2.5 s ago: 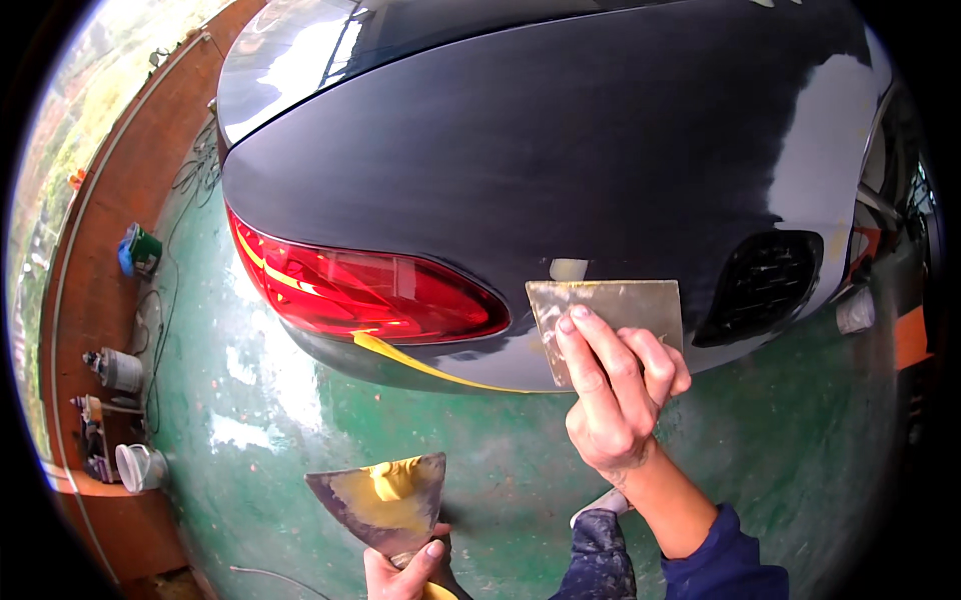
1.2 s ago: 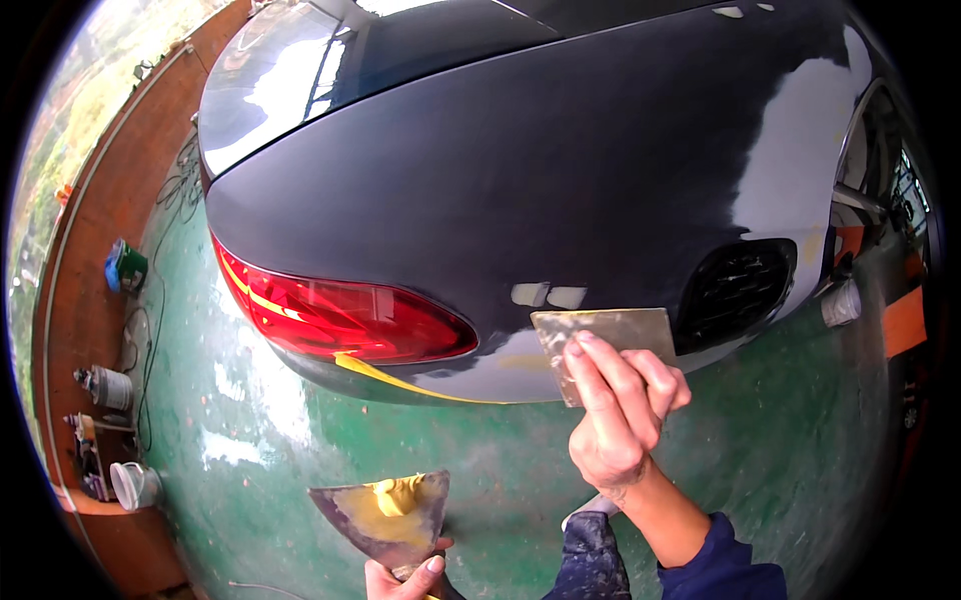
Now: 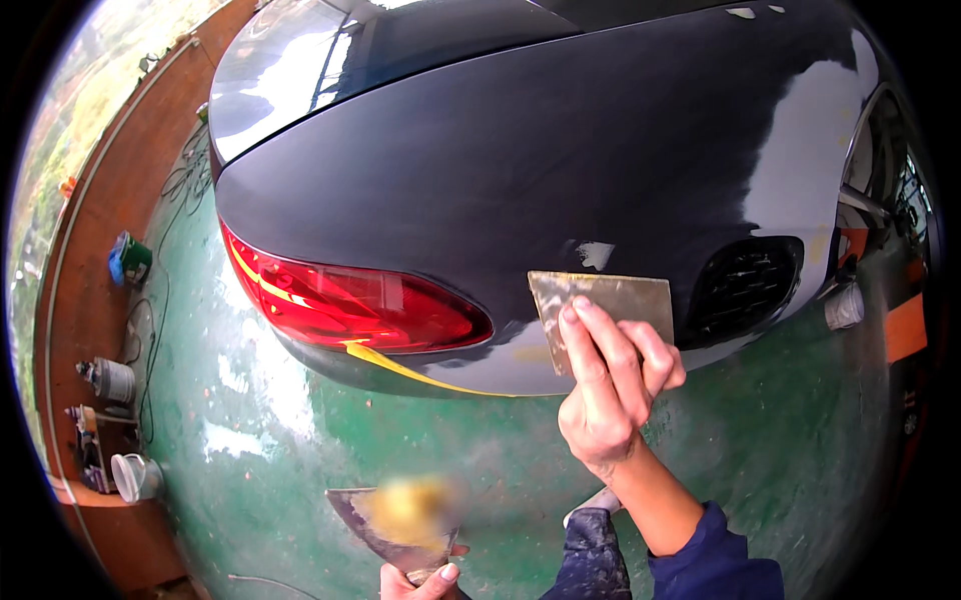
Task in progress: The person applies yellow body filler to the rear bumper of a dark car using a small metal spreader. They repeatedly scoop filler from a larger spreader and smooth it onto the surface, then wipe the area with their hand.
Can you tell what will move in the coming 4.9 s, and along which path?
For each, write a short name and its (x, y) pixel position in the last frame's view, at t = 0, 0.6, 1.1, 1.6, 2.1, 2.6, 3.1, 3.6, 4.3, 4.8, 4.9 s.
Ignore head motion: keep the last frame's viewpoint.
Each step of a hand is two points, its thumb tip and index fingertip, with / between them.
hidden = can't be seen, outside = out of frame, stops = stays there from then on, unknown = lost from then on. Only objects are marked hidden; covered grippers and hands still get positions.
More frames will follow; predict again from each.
small rectangular metal spreader: (605, 322) (588, 483) (590, 442) (590, 360) (589, 346) (621, 338) (617, 351) (556, 281) (622, 347) (622, 464) (614, 446)
wide putty knife with yellow handle: (401, 529) (480, 472) (405, 464) (385, 515) (389, 519) (387, 520) (387, 521) (377, 526) (383, 525) (494, 463) (474, 463)
left hand: (455, 582)/(458, 563) (519, 526)/(525, 516) (466, 507)/(462, 490) (431, 562)/(429, 545) (435, 569)/(438, 561) (431, 568)/(435, 563) (430, 569)/(435, 566) (424, 575)/(431, 573) (431, 582)/(434, 564) (538, 519)/(541, 498) (528, 515)/(531, 495)
right hand: (580, 354)/(571, 324) (571, 529)/(555, 510) (568, 490)/(553, 469) (569, 386)/(552, 359) (569, 376)/(557, 346) (598, 366)/(588, 337) (595, 382)/(585, 351) (534, 319)/(511, 286) (593, 379)/(584, 349) (613, 506)/(600, 479) (596, 485)/(579, 461)

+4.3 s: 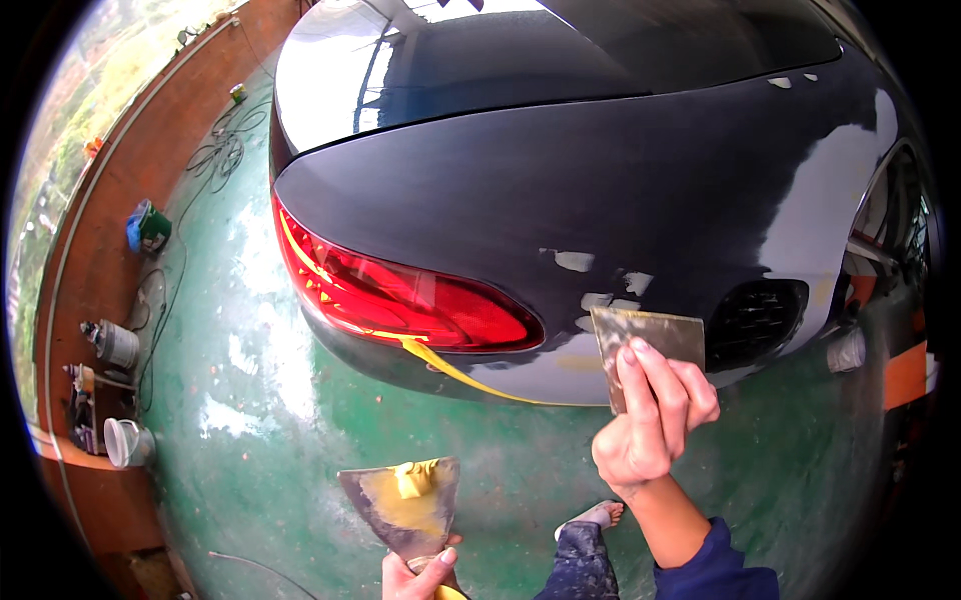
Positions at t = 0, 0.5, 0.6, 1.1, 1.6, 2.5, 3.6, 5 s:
small rectangular metal spreader: (652, 360) (640, 462) (635, 446) (528, 308) (522, 324) (441, 261) (468, 279) (393, 501)
wide putty knife with yellow handle: (408, 511) (522, 459) (503, 458) (350, 470) (312, 469) (283, 465) (275, 460) (357, 514)
left hand: (450, 569)/(452, 552) (558, 511)/(560, 493) (549, 508)/(551, 491) (381, 525)/(390, 513) (329, 527)/(341, 522) (299, 524)/(317, 521) (291, 516)/(297, 533) (340, 546)/(354, 560)
right hand: (625, 385)/(622, 359) (629, 500)/(621, 473) (616, 479)/(606, 455) (508, 334)/(496, 303) (508, 351)/(498, 317) (428, 288)/(408, 250) (455, 304)/(439, 269) (437, 530)/(405, 511)

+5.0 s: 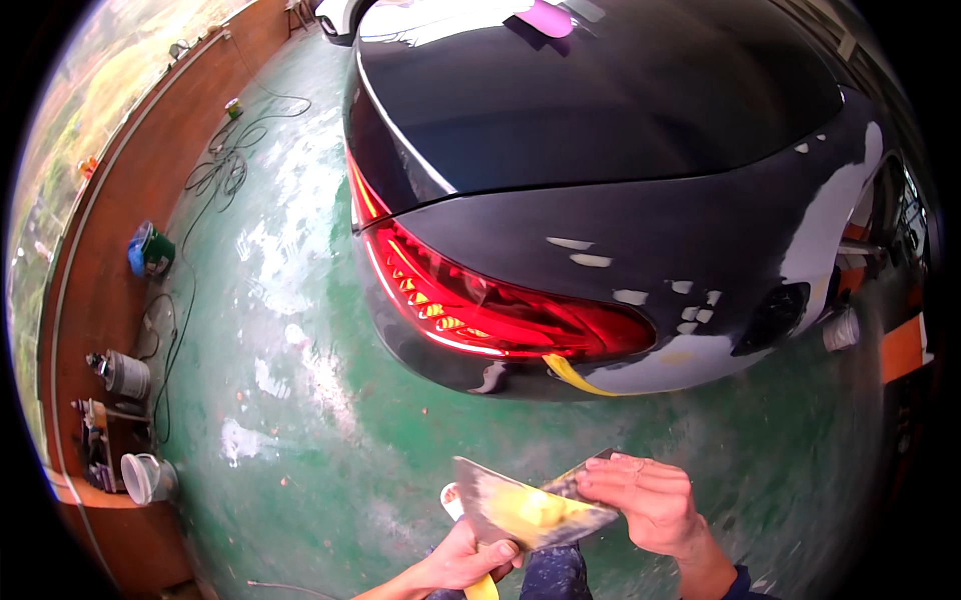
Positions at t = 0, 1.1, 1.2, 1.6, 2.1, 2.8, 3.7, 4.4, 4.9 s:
small rectangular metal spreader: (583, 483) (768, 449) (766, 445) (738, 444) (556, 395) (368, 364) (424, 391) (527, 331) (522, 329)
wide putty knife with yellow handle: (518, 513) (686, 455) (693, 458) (675, 442) (477, 401) (295, 379) (336, 350) (348, 357) (359, 363)
left hand: (514, 544)/(518, 556) (714, 504)/(712, 489) (720, 516)/(719, 504) (705, 486)/(704, 486) (489, 459)/(496, 464) (334, 427)/(330, 432) (374, 405)/(363, 416) (377, 414)/(384, 414) (390, 416)/(403, 417)
right hand: (619, 493)/(602, 485) (755, 479)/(755, 475) (752, 478)/(751, 474) (725, 481)/(722, 478) (541, 442)/(520, 430) (405, 365)/(406, 345) (443, 417)/(439, 399) (489, 351)/(487, 332) (486, 350)/(482, 330)

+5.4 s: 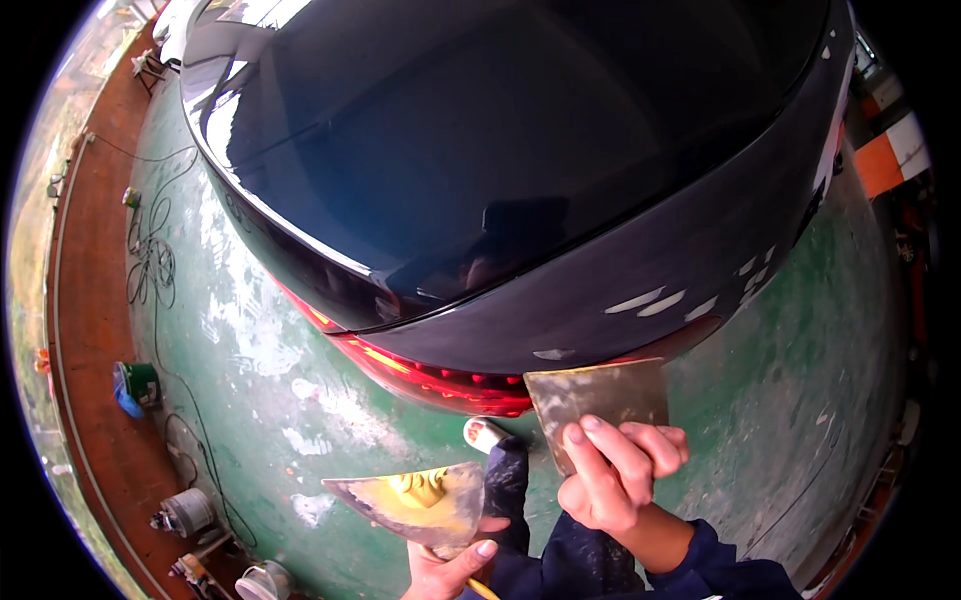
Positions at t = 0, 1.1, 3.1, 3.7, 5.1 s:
small rectangular metal spreader: (601, 411) (615, 392) (805, 520) (908, 405) hidden
wide putty knife with yellow handle: (420, 508) (415, 505) (630, 509) (863, 441) (898, 260)
left hand: (495, 554)/(499, 530) (489, 552)/(493, 528) (618, 548)/(628, 558) (861, 458)/(827, 504) (901, 274)/(895, 321)
right hand: (579, 453)/(561, 433) (590, 435)/(572, 416) (821, 528)/(821, 518) (913, 389)/(904, 396) unknown

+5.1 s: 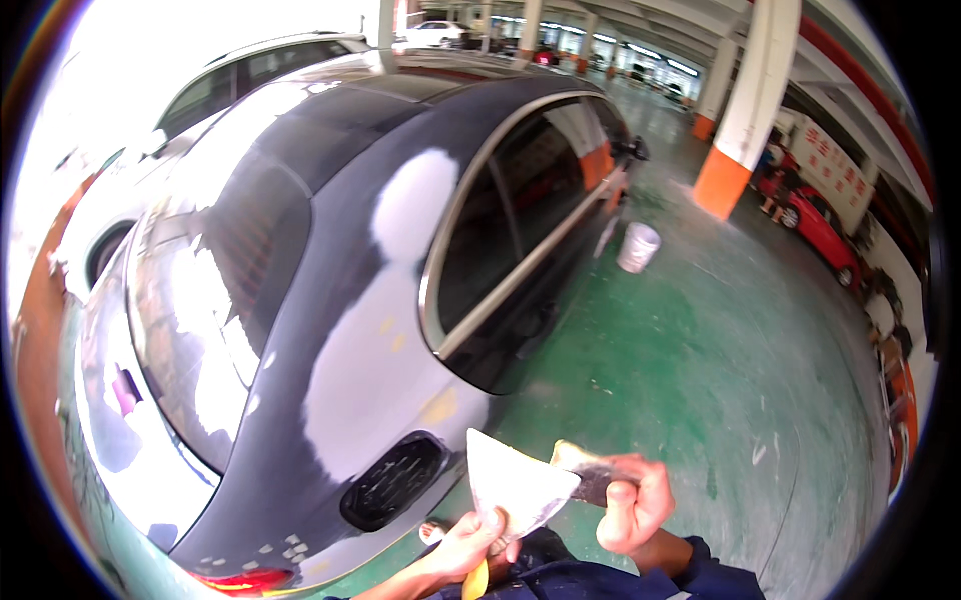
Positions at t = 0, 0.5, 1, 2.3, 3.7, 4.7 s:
small rectangular metal spreader: (589, 474) (523, 386) (542, 262) hidden (522, 236) (446, 199)
wide putty knife with yellow handle: (510, 487) (503, 438) (476, 326) (545, 285) (477, 297) (476, 343)
left hand: (494, 514)/(511, 554) (497, 467)/(514, 505) (516, 332)/(517, 344) (533, 299)/(550, 338) (519, 307)/(516, 312) (533, 330)/(521, 334)
right hand: (618, 478)/(611, 467) (535, 388)/(531, 384) (563, 290)/(548, 278) (520, 247)/(512, 269) (531, 261)/(526, 257) (444, 227)/(438, 222)

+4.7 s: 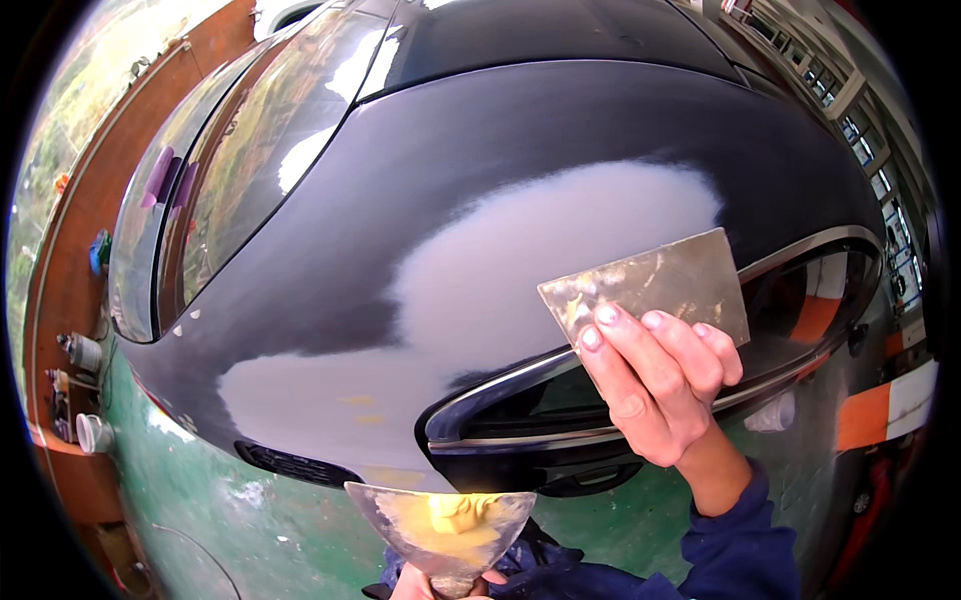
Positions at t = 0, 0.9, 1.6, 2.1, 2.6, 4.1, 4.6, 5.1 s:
small rectangular metal spreader: (649, 304) (655, 317) (641, 295) (666, 322) (644, 334) (653, 284) (665, 387) (657, 305)
wide putty knife with yellow handle: (446, 532) (410, 522) (410, 515) (414, 513) (410, 511) (434, 521) (433, 513) (440, 512)
left hand: outside/(501, 582) outside outside outside outside outside/(477, 583) (450, 582)/(474, 580) (458, 586)/(483, 577)
right hand: (596, 348)/(589, 341) (607, 354)/(603, 351) (592, 338)/(582, 333) (615, 362)/(613, 367) (592, 371)/(585, 360) (601, 334)/(596, 312) (619, 431)/(611, 432) (604, 342)/(604, 340)

